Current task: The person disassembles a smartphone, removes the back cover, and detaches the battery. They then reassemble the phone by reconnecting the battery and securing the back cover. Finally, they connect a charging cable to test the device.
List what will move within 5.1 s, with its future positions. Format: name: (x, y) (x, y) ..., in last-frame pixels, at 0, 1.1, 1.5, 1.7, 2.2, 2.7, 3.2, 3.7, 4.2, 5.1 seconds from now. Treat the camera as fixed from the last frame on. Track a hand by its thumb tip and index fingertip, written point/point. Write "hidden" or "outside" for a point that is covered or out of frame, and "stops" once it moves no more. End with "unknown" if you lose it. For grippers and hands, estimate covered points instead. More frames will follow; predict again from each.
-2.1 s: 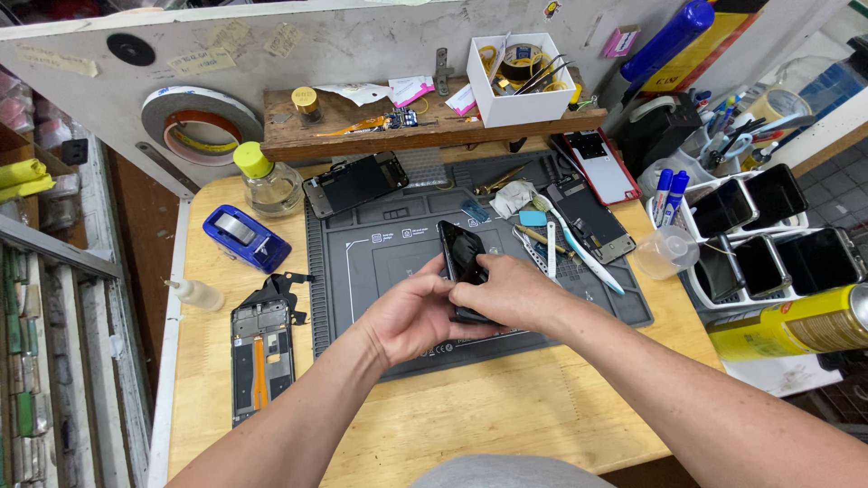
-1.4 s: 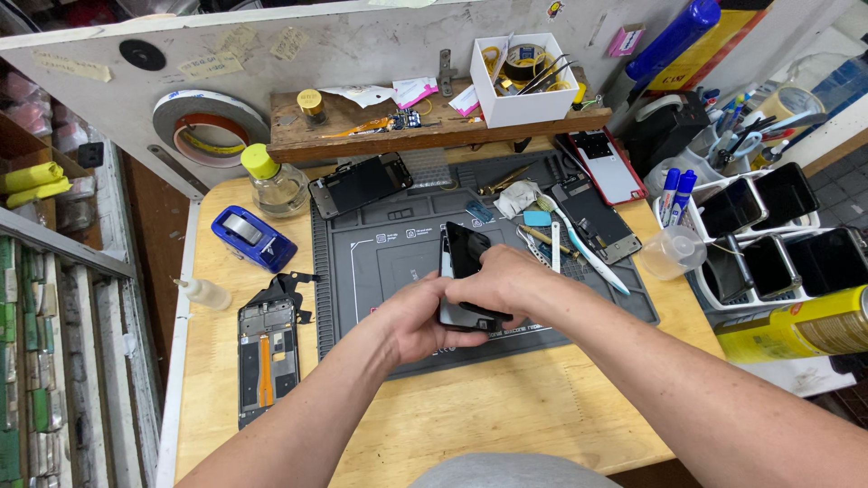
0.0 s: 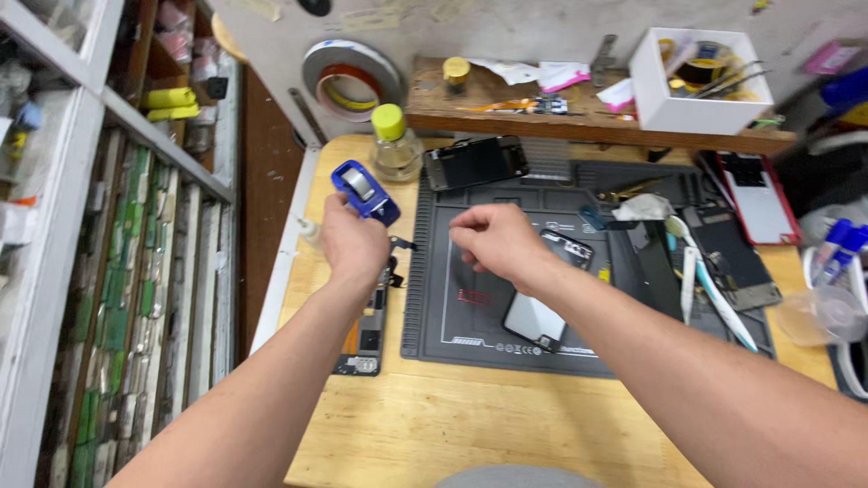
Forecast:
phone back cover with white inner lining: (547, 290) (547, 290) (548, 289) (552, 290) (552, 271) (555, 269) (542, 269) (534, 278) (531, 264) (559, 265)
strip of clear tape: hidden (396, 214) (533, 175) (598, 194) (572, 222) (547, 239) hidden hidden hidden hidden
left hand: (365, 219)/(346, 191) (371, 219)/(363, 210) (524, 289)/(505, 285) (512, 277)/(511, 270) (534, 251)/(536, 243) (534, 256)/(540, 246) (514, 256)/(529, 226) (513, 265)/(533, 244) (508, 260)/(532, 246) (537, 243)/(563, 228)
right hand: (453, 234)/(451, 232) (394, 206)/(393, 211) (545, 175)/(544, 175) (606, 190)/(600, 191) (581, 210)/(580, 218) (554, 243)/(557, 246) (596, 277)/(585, 263) (592, 292)/(594, 285) (594, 251)/(584, 231) (616, 240)/(612, 222)

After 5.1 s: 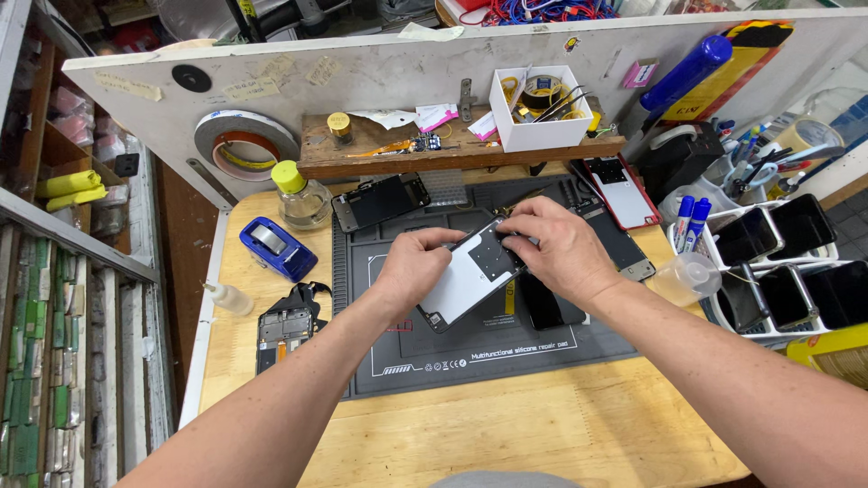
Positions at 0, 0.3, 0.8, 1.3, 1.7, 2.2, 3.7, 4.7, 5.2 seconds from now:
black smartphone body with screen: (547, 287) (547, 287) (547, 287) (547, 287) (547, 287) (547, 287) (539, 272) (445, 275) (444, 272)
phone back cover with white inner lining: (468, 275) (470, 285) (470, 289) (474, 289) (474, 292) (476, 299) (441, 276) stops
left hand: (445, 259)/(468, 241) (445, 272)/(469, 255) (446, 280)/(473, 264) (452, 277)/(479, 259) (454, 278)/(480, 258) (475, 274)/(484, 266) (423, 288)/(426, 272) (425, 269)/(427, 272) (423, 270)/(442, 279)
right hand: (507, 244)/(502, 229) (510, 261)/(501, 252) (509, 255)/(513, 249) (509, 255)/(510, 232) (499, 261)/(497, 235) (495, 261)/(493, 240) (530, 305)/(563, 260) (453, 311)/(462, 263) (444, 308)/(459, 264)

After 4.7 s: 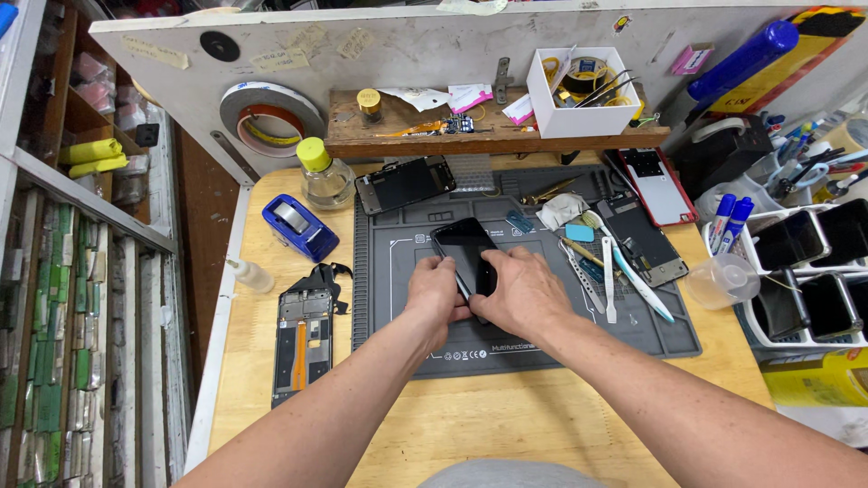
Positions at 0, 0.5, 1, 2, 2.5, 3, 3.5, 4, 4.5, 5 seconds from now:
black smartphone body with screen: (469, 264) (469, 261) (472, 273) (490, 264) (506, 269) (537, 277) (538, 251) (533, 272) (528, 267) (545, 253)
phone back cover with white inner lining: (464, 271) (463, 268) (467, 278) (480, 267) (496, 271) (529, 277) (528, 250) (524, 270) (520, 266) (540, 247)
left hand: (448, 257)/(448, 259) (445, 258)/(464, 267) (423, 240)/(462, 265) (436, 219)/(475, 230) (477, 221)/(490, 231) (509, 222)/(520, 224) (492, 203)/(503, 203) (528, 249)/(525, 242) (524, 256)/(525, 249) (527, 219)/(530, 193)
right hand: (477, 303)/(487, 253) (468, 299)/(484, 253) (489, 315)/(487, 266) (508, 311)/(510, 255) (513, 320)/(515, 261) (545, 263)/(531, 266) (565, 240)/(551, 240) (581, 231)/(570, 222) (577, 236)/(562, 234) (558, 258)/(552, 249)

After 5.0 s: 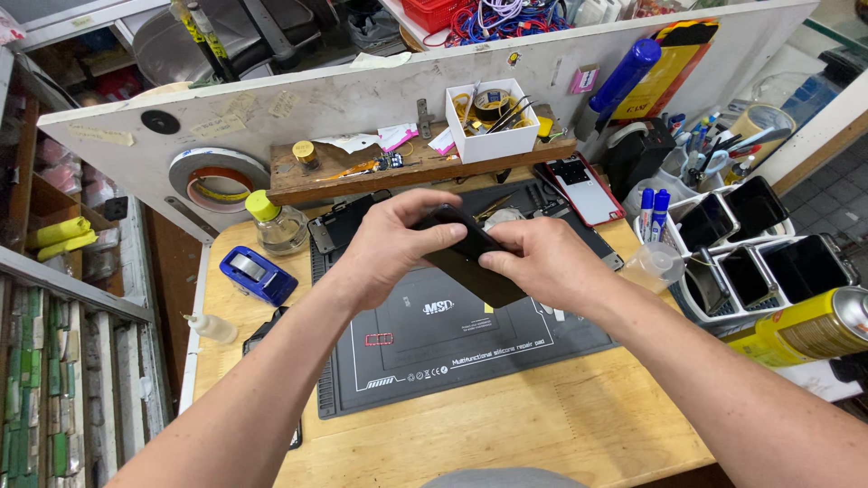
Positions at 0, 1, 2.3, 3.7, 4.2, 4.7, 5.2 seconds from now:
black smartphone body with screen: (468, 258) (483, 270) (492, 236) (463, 236) (473, 240) (474, 233) (473, 230)
phone back cover with white inner lining: (471, 255) (482, 256) (496, 234) (468, 236) (488, 241) (487, 233) (474, 230)
left hand: (453, 231)/(455, 209) (455, 267)/(451, 253) (508, 266)/(462, 220) (456, 213)/(476, 249) (476, 212)/(484, 216) (469, 213)/(485, 220) (463, 206)/(487, 234)
right hand: (488, 262)/(484, 255) (496, 257)/(496, 236) (517, 226)/(524, 217) (492, 202)/(483, 185) (496, 205)/(488, 198) (483, 203)/(483, 201) (473, 198)/(478, 203)

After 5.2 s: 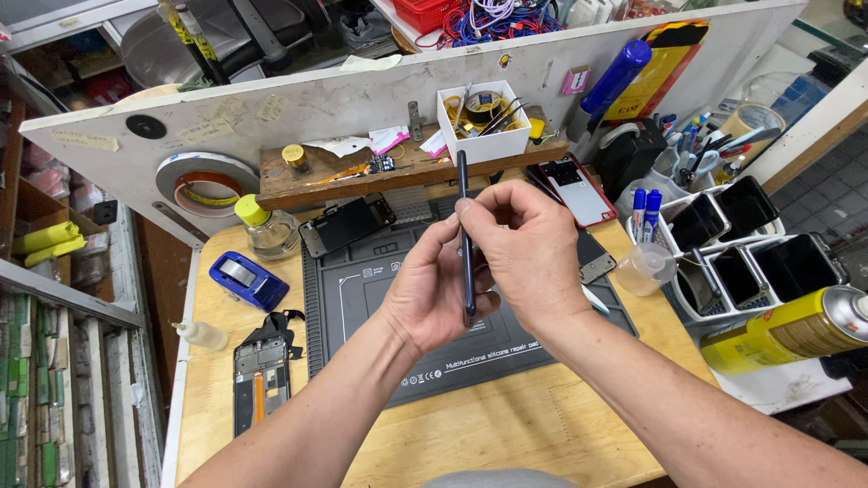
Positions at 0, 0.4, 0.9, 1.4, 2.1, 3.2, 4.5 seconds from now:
black smartphone body with screen: (465, 237) (452, 246) (459, 248) (466, 259) (441, 244) (412, 291) (431, 310)
phone back cover with white inner lining: (467, 237) (456, 248) (463, 249) (467, 259) (442, 244) (425, 289) (432, 313)
strip of clear tape: hidden hidden hidden (481, 235) (478, 239) (489, 272) (411, 266)
left hand: (455, 213)/(480, 241) (429, 197)/(494, 233) (438, 201)/(488, 258) (453, 214)/(477, 271) (430, 204)/(476, 246) (417, 259)/(430, 287) (399, 253)/(403, 255)
right hand: (465, 206)/(470, 210) (456, 220)/(460, 197) (467, 222)/(466, 205) (481, 216)/(475, 225) (496, 227)/(515, 221) (501, 261)/(492, 258) (419, 259)/(417, 252)

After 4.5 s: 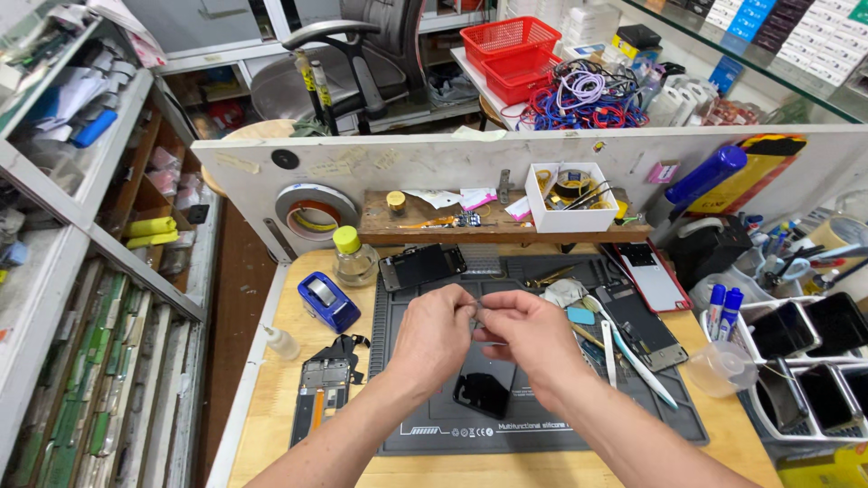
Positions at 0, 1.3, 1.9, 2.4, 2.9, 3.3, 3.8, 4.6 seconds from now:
strip of clear tape: (476, 319) (458, 302) (444, 292) (496, 316) (490, 293) (453, 283) (417, 280) hidden
left hand: (468, 304)/(469, 307) (457, 303)/(462, 309) (442, 288)/(451, 291) (487, 321)/(487, 316) (483, 289)/(496, 302) (446, 278)/(458, 288) (381, 270)/(383, 287) (323, 272)/(327, 258)
right hand: (485, 314)/(483, 307) (467, 304)/(461, 300) (444, 295)/(445, 294) (493, 320)/(490, 312) (499, 301)/(502, 293) (459, 280)/(465, 274) (457, 279)/(454, 285) (452, 374)/(496, 315)

